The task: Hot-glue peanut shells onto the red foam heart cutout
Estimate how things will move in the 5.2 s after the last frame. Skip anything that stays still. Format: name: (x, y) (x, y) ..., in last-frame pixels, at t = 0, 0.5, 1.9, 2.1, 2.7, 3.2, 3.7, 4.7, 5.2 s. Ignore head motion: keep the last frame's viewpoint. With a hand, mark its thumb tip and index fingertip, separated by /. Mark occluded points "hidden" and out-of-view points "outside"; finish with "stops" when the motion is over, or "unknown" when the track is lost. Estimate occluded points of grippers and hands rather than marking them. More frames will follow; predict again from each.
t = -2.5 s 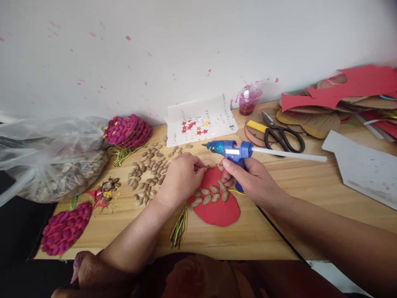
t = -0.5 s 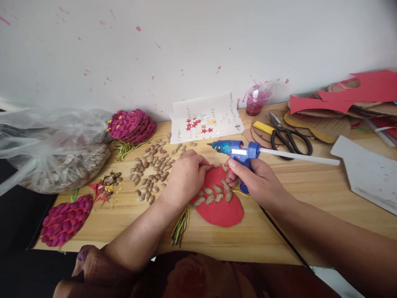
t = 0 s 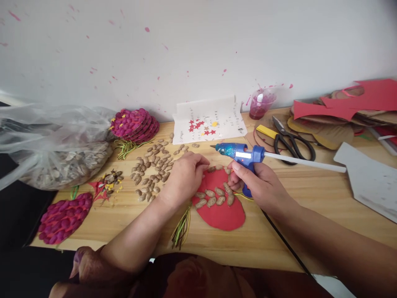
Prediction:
blue hot glue gun: (242, 155) (243, 154) (242, 154) (241, 154) (242, 155) (242, 154) (243, 153) (243, 157) (252, 145)
left hand: (202, 165)/(208, 167) (205, 168)/(210, 170) (205, 167)/(211, 170) (207, 168)/(211, 168) (207, 167)/(213, 169) (207, 167)/(213, 170) (196, 164)/(203, 155) (191, 204)/(191, 173) (130, 165)/(132, 167)
right hand: (231, 162)/(234, 175) (231, 162)/(233, 174) (230, 162)/(234, 176) (232, 163)/(234, 176) (230, 162)/(234, 176) (230, 162)/(234, 175) (232, 163)/(233, 171) (229, 168)/(232, 170) (237, 155)/(241, 159)

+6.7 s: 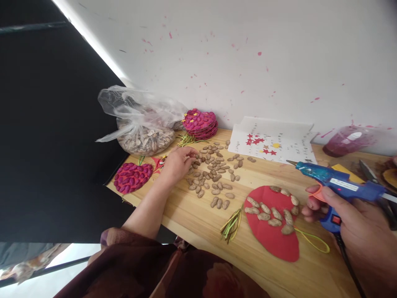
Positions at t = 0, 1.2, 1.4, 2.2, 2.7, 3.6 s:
left hand: (194, 157)/(197, 156) (200, 160)/(203, 160) (201, 160)/(203, 161) (203, 160)/(204, 162) (200, 158)/(200, 158) (236, 169)/(225, 168)
right hand: (311, 187)/(311, 193) (312, 188)/(310, 193) (311, 187)/(310, 194) (311, 188)/(309, 193) (314, 188)/(309, 194) (320, 188)/(314, 194)

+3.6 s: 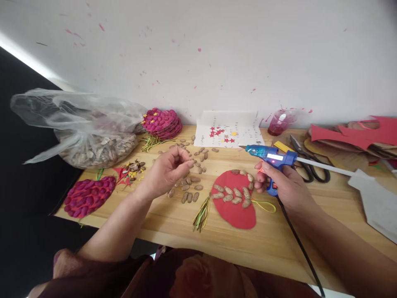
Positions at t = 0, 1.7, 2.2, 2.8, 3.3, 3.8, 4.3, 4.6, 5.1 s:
dark brown peanut shell: hidden hidden hidden (176, 164) (214, 168) stops
left hand: (193, 162)/(185, 163) (156, 157)/(160, 155) (154, 161)/(159, 163) (171, 163)/(175, 164) (211, 164)/(212, 168) (175, 148)/(170, 152) (165, 150)/(172, 150) (180, 148)/(184, 150) (182, 149)/(185, 150)

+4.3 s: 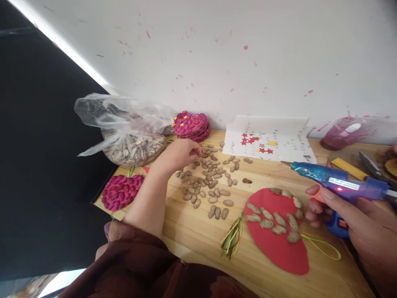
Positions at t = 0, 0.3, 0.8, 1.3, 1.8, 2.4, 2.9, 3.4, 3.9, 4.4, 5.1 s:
blue hot glue gun: (338, 183) (338, 182) (337, 183) (337, 183) (337, 183) (336, 183) (335, 183) (334, 182) (344, 184) (351, 188) (350, 216)
brown peanut shell: hidden hidden hidden hidden hidden hidden hidden hidden (205, 156) (228, 156) (260, 179)
left hand: (194, 156)/(200, 156) (209, 155)/(213, 157) (211, 156)/(214, 157) (209, 150)/(213, 151) (212, 155)/(217, 157) (217, 157)/(218, 158) (198, 153)/(203, 153) (201, 156)/(204, 156) (202, 156)/(202, 157) (228, 159)/(223, 158) (265, 182)/(255, 182)
right hand: (313, 191)/(312, 196) (312, 191)/(313, 196) (315, 191)/(313, 195) (314, 190)/(311, 194) (313, 190)/(311, 195) (315, 190)/(311, 197) (312, 191)/(313, 196) (313, 192)/(312, 195) (323, 189)/(316, 198) (329, 197)/(320, 209) (335, 230)/(312, 233)

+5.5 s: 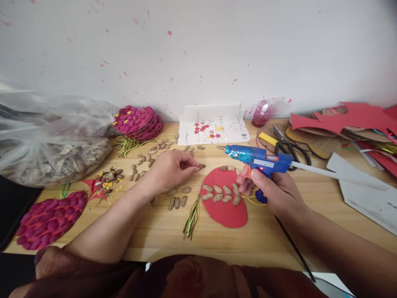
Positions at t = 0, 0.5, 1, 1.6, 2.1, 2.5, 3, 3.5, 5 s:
blue hot glue gun: (259, 161) (258, 159) (259, 154) (263, 148) stops
pale peanut shell: (186, 190) (186, 190) (186, 190) (186, 190) (186, 190) (186, 190) (188, 189) (189, 181) (216, 170)
left hand: (199, 170)/(197, 170) (195, 171)/(195, 174) (166, 144)/(166, 145) (170, 148)/(174, 149) (177, 160)/(173, 166) (177, 184)/(183, 189) (182, 187)/(188, 189) (186, 184)/(188, 189) (213, 168)/(213, 170)
right hand: (249, 170)/(242, 179) (246, 169)/(241, 177) (248, 162)/(244, 170) (254, 154)/(248, 162) (249, 154)/(247, 161) stops

